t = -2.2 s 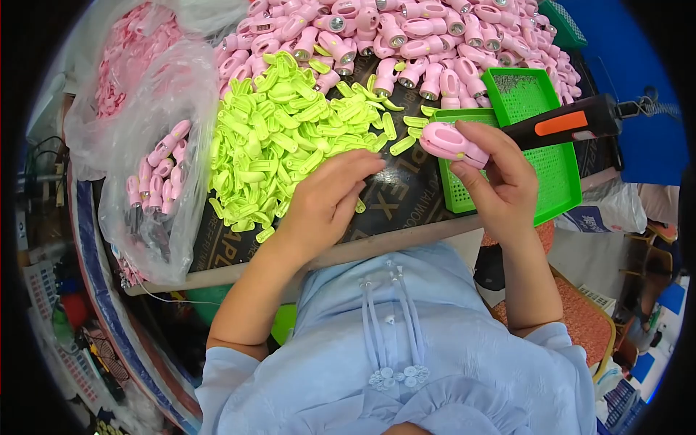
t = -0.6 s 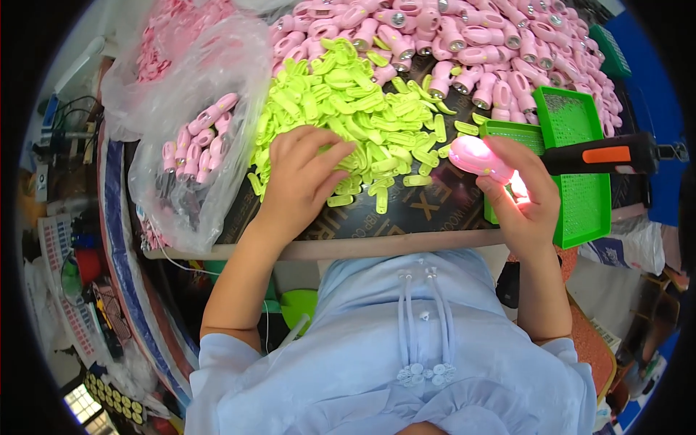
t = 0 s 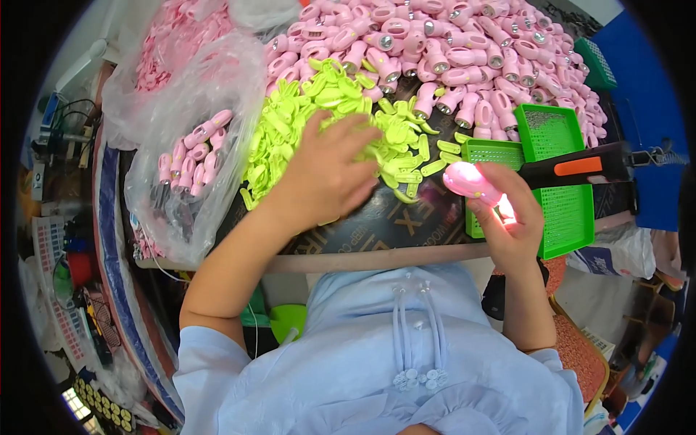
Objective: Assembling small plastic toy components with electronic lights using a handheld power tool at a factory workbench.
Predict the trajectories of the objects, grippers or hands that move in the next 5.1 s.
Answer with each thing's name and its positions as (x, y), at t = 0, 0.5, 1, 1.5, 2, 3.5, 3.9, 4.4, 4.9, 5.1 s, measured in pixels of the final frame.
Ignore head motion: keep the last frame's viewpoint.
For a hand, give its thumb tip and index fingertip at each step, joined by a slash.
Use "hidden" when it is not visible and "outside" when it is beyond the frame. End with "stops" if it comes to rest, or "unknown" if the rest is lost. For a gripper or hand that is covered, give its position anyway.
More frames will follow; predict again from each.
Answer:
pink toy flashlight: (472, 184) (489, 197) (483, 192) (478, 196) (466, 175) (332, 128) (295, 148) (283, 160) (271, 173) (266, 178)
left hand: (370, 185)/(376, 170) (363, 189)/(373, 176) (370, 155)/(380, 128) (371, 207)/(389, 191) (371, 163)/(388, 129) (328, 145)/(313, 113) (295, 161)/(273, 138) (230, 197)/(249, 167) (232, 222)/(248, 189) (256, 197)/(242, 167)
right hand: (471, 203)/(481, 170) (487, 216)/(499, 184) (483, 211)/(495, 179) (476, 215)/(487, 182) (465, 197)/(473, 161) outside outside outside outside outside

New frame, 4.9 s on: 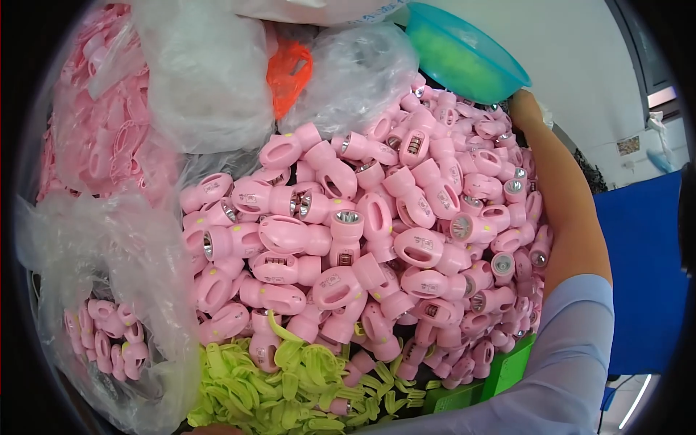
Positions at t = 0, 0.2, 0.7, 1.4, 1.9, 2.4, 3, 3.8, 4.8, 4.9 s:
pink toy flashlight: outside outside (249, 410) (339, 428) outside outside outside outside outside outside
left hand: outside outside/(197, 429) (244, 422)/(209, 400) outside/(327, 413) outside outside outside outside outside outside
right hand: (514, 97)/(514, 95) (530, 96)/(530, 97) (554, 66)/(553, 70) outside outside outside outside outside outside outside

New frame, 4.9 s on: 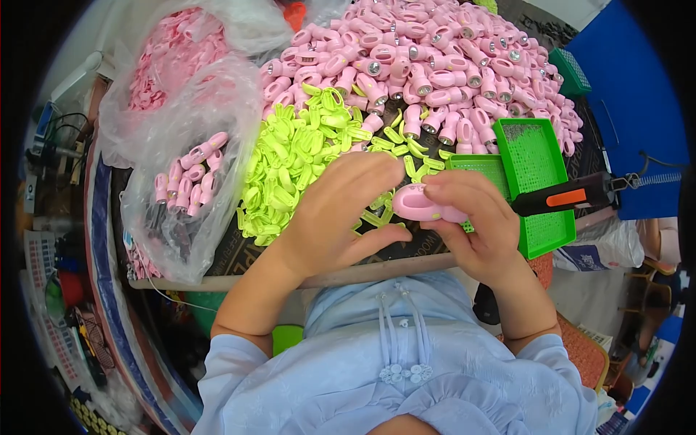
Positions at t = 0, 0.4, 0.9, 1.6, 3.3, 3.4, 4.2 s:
pink toy flashlight: (427, 204) (416, 205) (398, 197) (381, 194) (321, 179) (321, 179) (382, 200)
left hand: (398, 226)/(397, 193) (401, 222)/(413, 181) (393, 208)/(396, 190) (377, 207)/(375, 184) (297, 176)/(317, 161) (296, 177)/(317, 162) (374, 218)/(376, 188)
right hand: (428, 221)/(430, 188) (419, 223)/(419, 188) (404, 204)/(406, 190) (402, 200)/(399, 172) (419, 212)/(416, 194) (418, 214)/(416, 195) (397, 218)/(393, 185)

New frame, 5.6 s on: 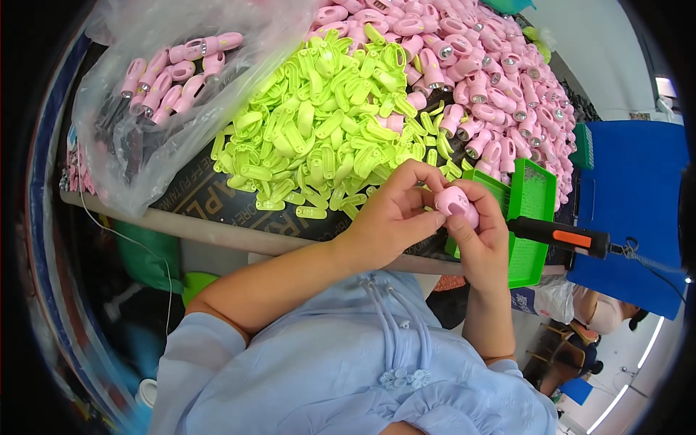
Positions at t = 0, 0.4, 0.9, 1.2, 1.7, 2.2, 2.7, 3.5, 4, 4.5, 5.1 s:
pink toy flashlight: (457, 207) (456, 212) (454, 215) (457, 212) (455, 214) (442, 215) (448, 218) (439, 199) (436, 201) (433, 198) (441, 202)
left hand: (441, 219)/(442, 188) (434, 215)/(434, 210) (433, 212)/(432, 216) (435, 214)/(435, 208) (431, 212)/(439, 197) (429, 210)/(442, 197) (431, 216)/(442, 198) (432, 208)/(436, 170) (428, 217)/(428, 182) stops
right hand: (448, 215)/(450, 190) (452, 212)/(458, 197) (451, 217)/(458, 203) (457, 213)/(459, 201) (450, 217)/(458, 200) (437, 220)/(447, 200) (444, 218)/(448, 201) (441, 213)/(446, 181) (431, 205)/(435, 186) (436, 196)/(434, 186) (446, 197)/(439, 189)

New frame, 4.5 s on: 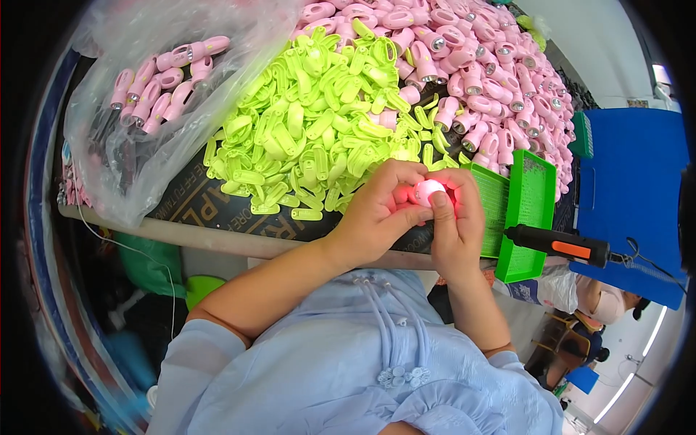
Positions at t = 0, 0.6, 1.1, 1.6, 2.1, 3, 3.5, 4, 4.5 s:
pink toy flashlight: (431, 195) (438, 199) (449, 208) (470, 220) (470, 224) (477, 226) (480, 218) (483, 210) (466, 218)
left hand: (426, 215)/(421, 184) (426, 216)/(424, 182) (431, 222)/(431, 195) (435, 234)/(445, 221) (428, 232)/(447, 221) (457, 221)/(479, 208) (459, 214)/(490, 204) (451, 209)/(485, 177) (442, 228)/(470, 198)
right hand: (433, 192)/(431, 183) (443, 193)/(436, 185) (450, 203)/(445, 194) (466, 218)/(466, 206) (466, 224)/(469, 205) (483, 241)/(475, 209) (481, 243)/(474, 213) (475, 216)/(474, 192) (478, 199)/(468, 187)

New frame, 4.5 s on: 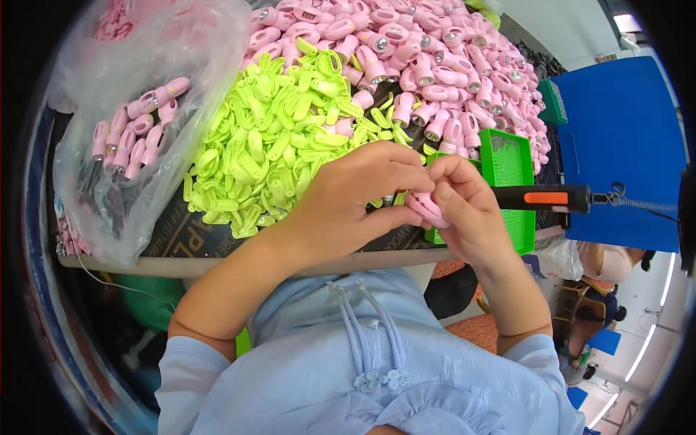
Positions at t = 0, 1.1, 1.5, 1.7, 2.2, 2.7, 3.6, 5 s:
pink toy flashlight: (430, 207) (434, 194) (436, 189) (497, 261) (536, 219) (471, 181) (469, 195) (445, 195)
left hand: (408, 220)/(428, 186) (409, 193)/(445, 170) (421, 193)/(456, 173) (469, 257)/(502, 254) (474, 223)/(512, 206) (450, 188)/(476, 154) (448, 201)/(478, 170) (400, 183)/(421, 183)
right hand: (438, 186)/(428, 175) (444, 219)/(433, 192) (455, 220)/(441, 200) (478, 250)/(491, 258) (502, 239)/(502, 233) (479, 197)/(459, 165) (473, 205)/(463, 176) (430, 211)/(431, 185)

